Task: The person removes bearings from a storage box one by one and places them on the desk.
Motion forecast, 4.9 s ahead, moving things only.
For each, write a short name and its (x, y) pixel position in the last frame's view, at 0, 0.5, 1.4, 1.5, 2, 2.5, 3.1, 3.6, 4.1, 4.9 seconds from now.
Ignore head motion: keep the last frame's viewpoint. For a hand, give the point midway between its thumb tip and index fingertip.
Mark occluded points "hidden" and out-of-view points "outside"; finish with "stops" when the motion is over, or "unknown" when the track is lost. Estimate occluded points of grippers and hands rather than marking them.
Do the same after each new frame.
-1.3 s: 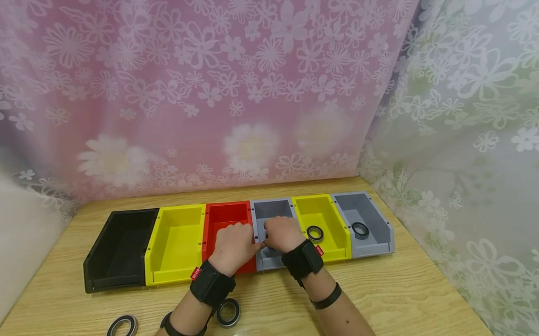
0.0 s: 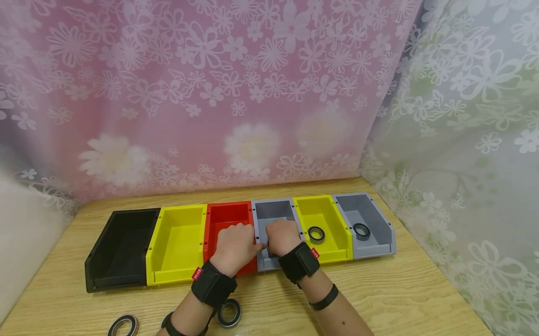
black and silver ring bearing: (271, 250) (271, 250) (278, 227) (279, 227) (283, 230) (285, 256) (279, 293) stops
right hand: (276, 245) (275, 246) (280, 231) (280, 230) (283, 231) (288, 261) (285, 296) (282, 301) stops

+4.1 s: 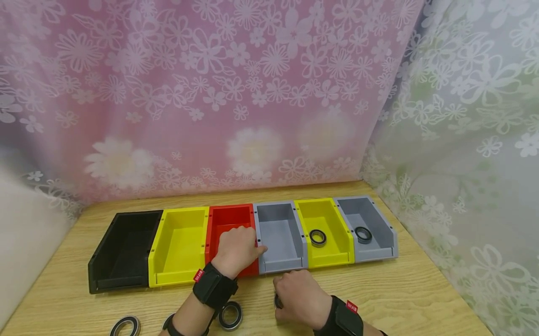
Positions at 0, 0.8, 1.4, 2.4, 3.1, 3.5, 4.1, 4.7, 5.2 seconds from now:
left hand: (263, 251) (263, 251) (263, 251) (260, 257) (262, 252) (262, 253) (262, 253) (275, 230) (307, 238)
right hand: (283, 303) (282, 301) (282, 303) (278, 296) (277, 235) (289, 220) (320, 203) (329, 204) (328, 208)

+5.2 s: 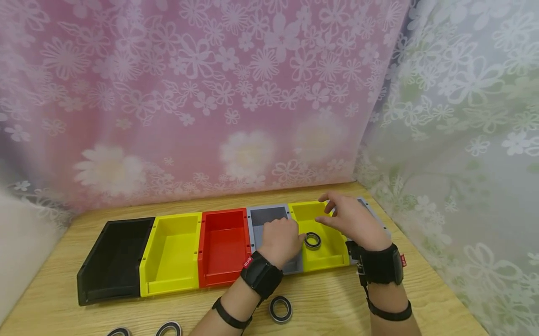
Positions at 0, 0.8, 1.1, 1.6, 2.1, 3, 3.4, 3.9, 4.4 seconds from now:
black and silver ring bearing: (312, 240) (312, 240) (312, 240) (312, 240) (312, 241) (309, 248) (310, 249) (310, 254) (311, 259)
left hand: (301, 241) (306, 248) (305, 248) (305, 248) (304, 247) (304, 257) stops
right hand: (321, 210) (316, 216) (312, 222) (310, 229) (310, 235) (314, 249) stops

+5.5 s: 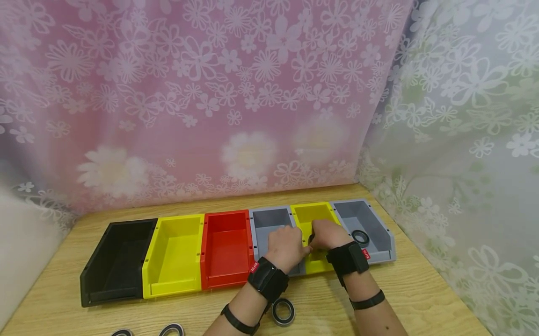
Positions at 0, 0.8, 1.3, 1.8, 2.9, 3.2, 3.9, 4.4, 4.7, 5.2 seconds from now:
black and silver ring bearing: (312, 241) (314, 228) (313, 229) (313, 240) (324, 304) (329, 308) (332, 310) (332, 311) (332, 311) (338, 315)
right hand: (317, 244) (317, 233) (314, 231) (312, 243) (330, 307) (335, 310) (335, 312) (336, 312) (333, 311) (330, 276)

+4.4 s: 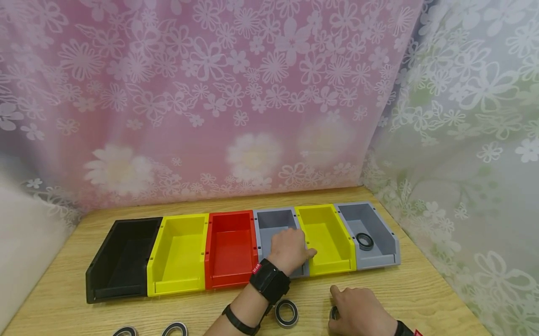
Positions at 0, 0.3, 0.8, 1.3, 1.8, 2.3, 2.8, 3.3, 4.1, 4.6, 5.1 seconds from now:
left hand: (311, 253) (311, 253) (311, 253) (312, 253) (312, 253) (311, 253) (321, 236) (351, 231) (357, 238) (359, 243) (358, 244)
right hand: (340, 315) (337, 314) (334, 278) (325, 222) (329, 212) (360, 203) (370, 208) (368, 211) (367, 213) (366, 214) (365, 222)

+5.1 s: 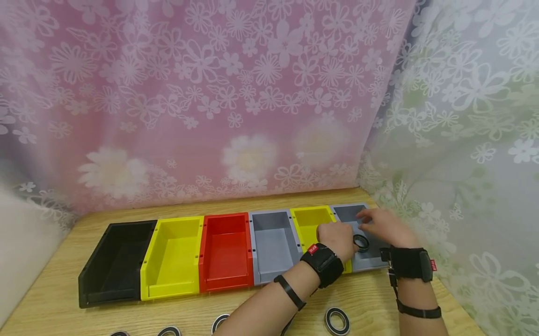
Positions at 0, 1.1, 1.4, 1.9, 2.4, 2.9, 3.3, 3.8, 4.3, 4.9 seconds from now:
black and silver ring bearing: (360, 243) (357, 240) (357, 240) (357, 242) (358, 249) (359, 251) (359, 250) (359, 232) (363, 226) (371, 234)
right hand: (360, 223) (354, 232) (359, 241) (362, 244) (362, 243) (364, 245) (363, 244) (362, 237) (364, 231) (369, 235)

